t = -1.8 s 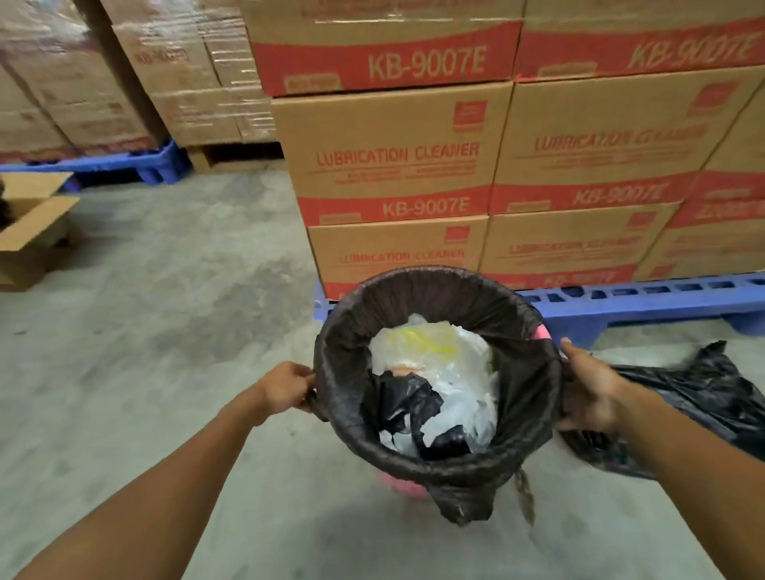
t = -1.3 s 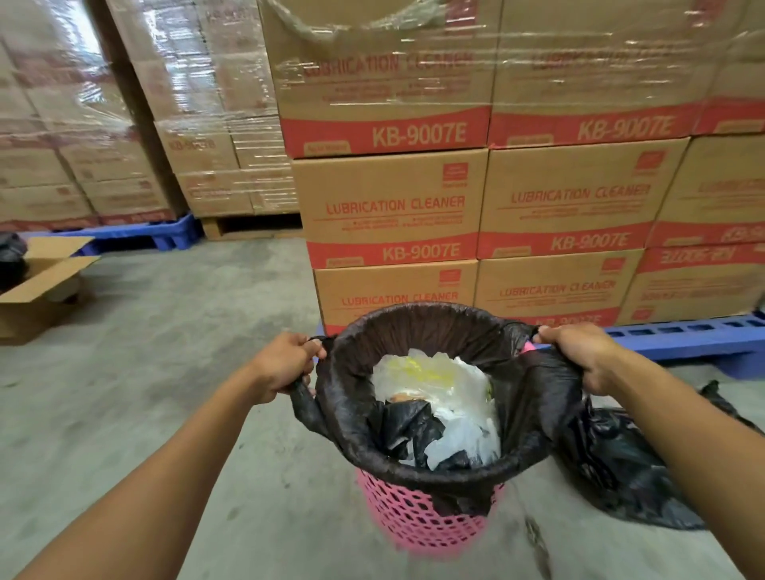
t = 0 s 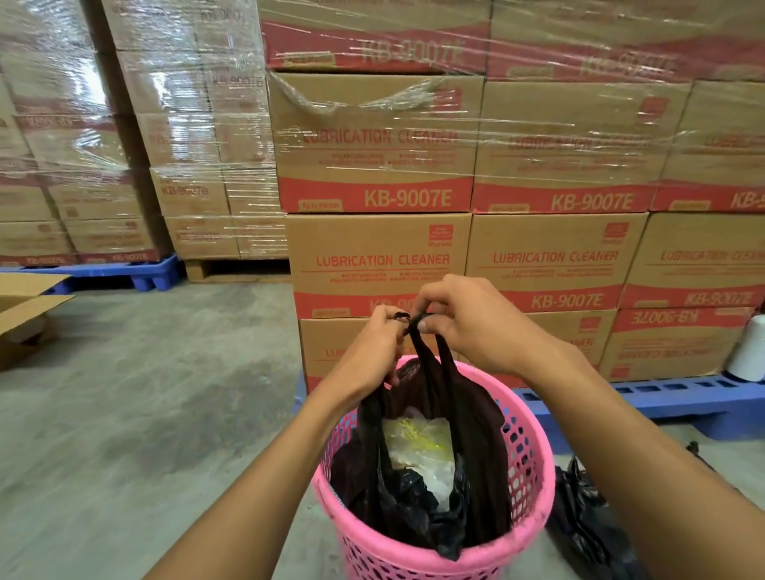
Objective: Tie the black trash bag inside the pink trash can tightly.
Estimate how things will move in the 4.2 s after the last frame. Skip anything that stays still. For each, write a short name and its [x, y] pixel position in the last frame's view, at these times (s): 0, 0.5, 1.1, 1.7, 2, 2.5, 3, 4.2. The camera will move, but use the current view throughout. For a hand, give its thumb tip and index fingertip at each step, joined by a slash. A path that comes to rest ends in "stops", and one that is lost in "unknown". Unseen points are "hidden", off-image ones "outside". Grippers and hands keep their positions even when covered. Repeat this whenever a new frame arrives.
filled black trash bag: [424, 460] [426, 461] [420, 465] [415, 467] [419, 470] [421, 469] [420, 475] [427, 483]
left hand: [405, 334]/[417, 323] [415, 319]/[434, 353] [405, 331]/[426, 384] [363, 375]/[376, 326] [400, 369]/[386, 337] [393, 366]/[375, 365] [331, 430]/[322, 435] [371, 364]/[372, 391]
right hand: [417, 321]/[409, 321] [424, 293]/[413, 304] [432, 321]/[433, 334] [416, 358]/[413, 362] [421, 334]/[396, 360] [419, 325]/[422, 331] [474, 386]/[478, 386] [422, 409]/[427, 393]

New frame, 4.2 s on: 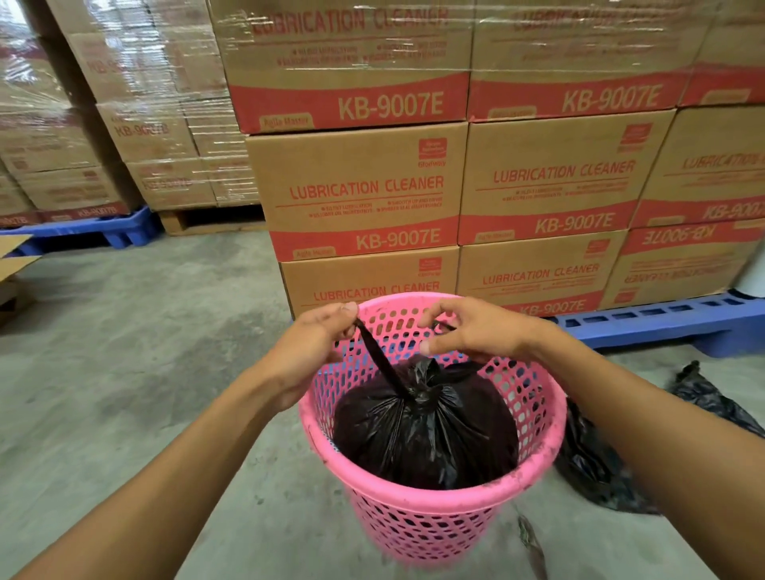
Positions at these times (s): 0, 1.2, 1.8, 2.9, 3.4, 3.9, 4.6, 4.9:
filled black trash bag: [426, 425] [423, 428] [428, 429] [427, 427] [422, 427] [423, 425] [410, 429] [422, 419]
left hand: [358, 303]/[360, 333] [408, 351]/[427, 356] [390, 374]/[394, 352] [410, 359]/[391, 327] [398, 402]/[392, 398] [341, 401]/[385, 387] [316, 373]/[328, 319] [325, 373]/[330, 322]
right hand: [418, 349]/[423, 331] [463, 295]/[452, 305] [436, 353]/[439, 360] [414, 336]/[408, 356] [417, 350]/[417, 359] [432, 339]/[440, 356] [417, 401]/[386, 388] [412, 370]/[382, 370]

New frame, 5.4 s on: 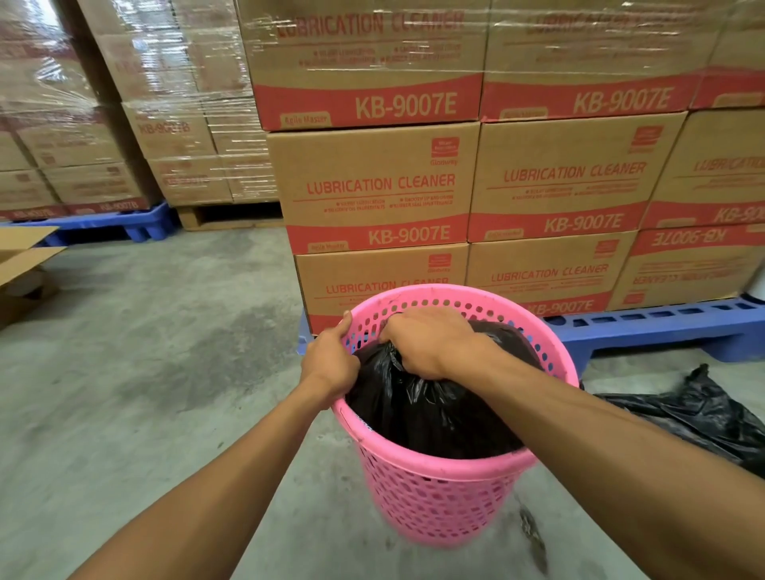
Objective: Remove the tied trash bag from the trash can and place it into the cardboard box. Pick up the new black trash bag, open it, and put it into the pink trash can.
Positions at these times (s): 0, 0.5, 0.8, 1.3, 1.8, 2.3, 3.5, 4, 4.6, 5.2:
filled black trash bag: [436, 397] [445, 391] [456, 418] [439, 400] [244, 281] [13, 254] outside [51, 318] [27, 320] [25, 318]
left hand: [344, 357]/[347, 310] [351, 343]/[355, 316] [347, 340]/[357, 325] [167, 160]/[186, 197] unknown
right hand: [405, 344]/[391, 341] [436, 288]/[394, 277] [416, 256]/[395, 264] [405, 25]/[345, 59] outside outside outside outside outside outside

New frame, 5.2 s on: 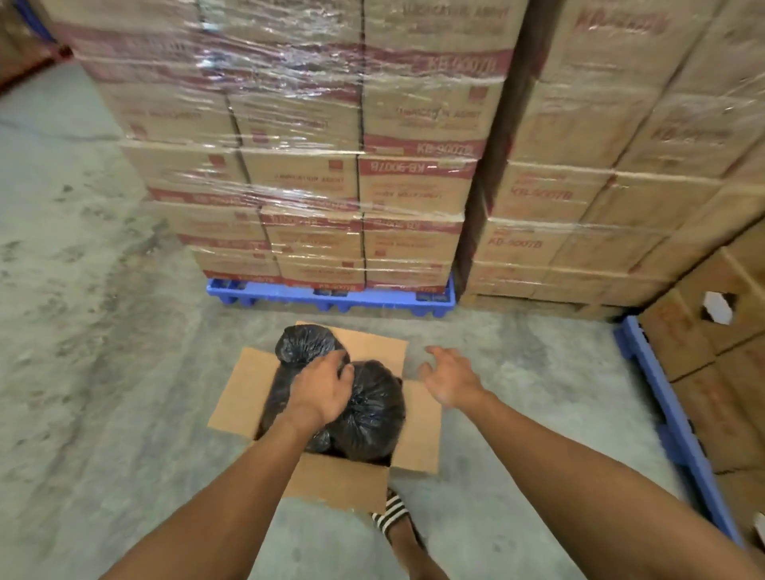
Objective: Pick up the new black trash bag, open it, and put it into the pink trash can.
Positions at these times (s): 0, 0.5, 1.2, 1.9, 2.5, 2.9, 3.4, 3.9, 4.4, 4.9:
left hand: [349, 365]/[341, 352] [642, 423]/[608, 390] outside outside outside outside outside outside outside outside
right hand: [421, 361]/[427, 346] [760, 474]/[753, 441] unknown

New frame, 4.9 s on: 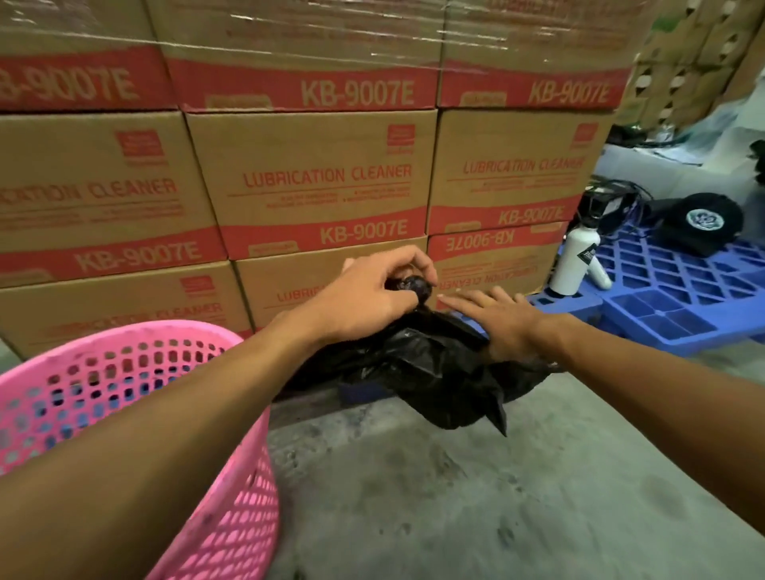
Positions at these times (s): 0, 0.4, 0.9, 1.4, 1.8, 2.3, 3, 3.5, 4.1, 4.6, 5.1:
empty black trash bag: [424, 365] [391, 358] [317, 333] outside [106, 431] [59, 468] [80, 453] [125, 425] [127, 407] [135, 419] [87, 438]
left hand: [412, 299]/[436, 284] [364, 247]/[370, 220] [259, 221]/[270, 242] outside [36, 358]/[26, 361] outside outside outside/[13, 358] outside/[2, 356] outside outside
right hand: [466, 359]/[442, 296] [419, 319]/[426, 311] [383, 258]/[370, 274] outside [172, 338]/[162, 343] [180, 383]/[149, 374] [133, 404]/[129, 411] [207, 341]/[178, 331] [187, 324]/[215, 313] [231, 349]/[233, 367] [147, 358]/[138, 306]

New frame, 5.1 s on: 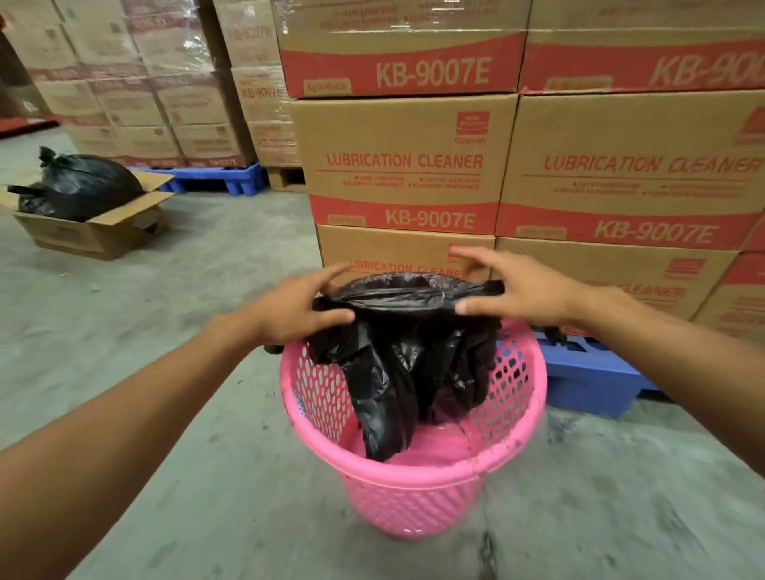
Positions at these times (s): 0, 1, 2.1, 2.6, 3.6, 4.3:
empty black trash bag: [406, 349] [431, 363] [436, 370] [433, 375] [430, 386] [427, 376]
left hand: [350, 311]/[354, 275] [334, 434]/[334, 429] [316, 346]/[327, 361] [312, 342]/[323, 364] unknown
right hand: [459, 303]/[451, 259] [506, 474]/[506, 450] [561, 382]/[534, 402] [552, 402]/[548, 422] [494, 444]/[495, 416] [432, 436]/[464, 447]

